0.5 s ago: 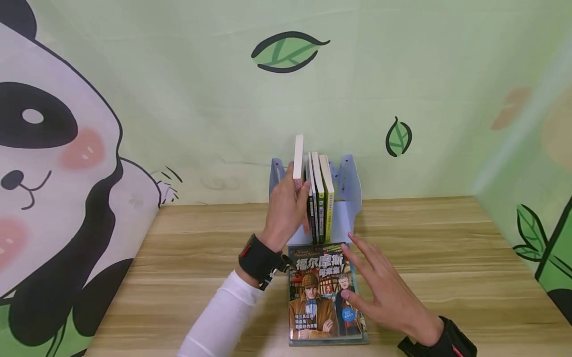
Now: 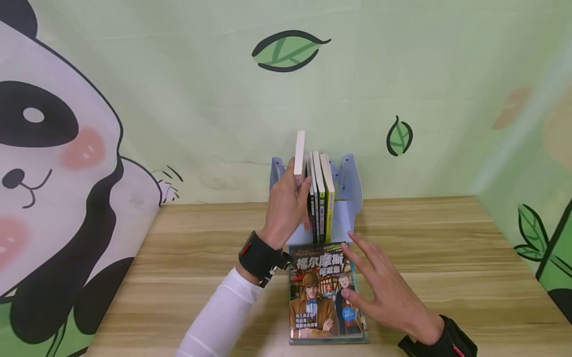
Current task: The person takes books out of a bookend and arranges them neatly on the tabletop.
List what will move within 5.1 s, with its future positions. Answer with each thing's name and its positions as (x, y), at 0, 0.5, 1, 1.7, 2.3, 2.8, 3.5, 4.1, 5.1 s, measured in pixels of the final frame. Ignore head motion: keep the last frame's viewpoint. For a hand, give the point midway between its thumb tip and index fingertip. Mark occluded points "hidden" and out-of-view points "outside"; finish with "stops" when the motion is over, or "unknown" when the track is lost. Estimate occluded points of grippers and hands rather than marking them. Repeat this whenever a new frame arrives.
white and peach illustrated paperback: (299, 178) (299, 175) (297, 172) (295, 168) (293, 164) (289, 157) (283, 149) (278, 143) (283, 159)
left hand: (300, 168) (299, 165) (297, 161) (291, 157) (284, 151) (278, 149) (269, 147) (257, 145) (254, 153)
right hand: (336, 260) (335, 258) (335, 256) (336, 255) (337, 255) (337, 255) (338, 254) (339, 252) (344, 240)

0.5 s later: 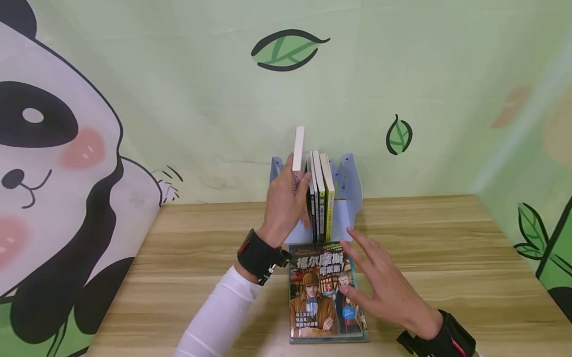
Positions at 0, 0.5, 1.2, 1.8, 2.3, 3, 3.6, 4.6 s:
white and peach illustrated paperback: (299, 175) (297, 171) (295, 168) (292, 163) (289, 157) (283, 148) (277, 143) (282, 158)
left hand: (299, 164) (296, 161) (291, 156) (283, 150) (277, 149) (269, 146) (256, 144) (253, 152)
right hand: (334, 257) (335, 255) (336, 254) (336, 254) (337, 254) (338, 253) (339, 251) (344, 239)

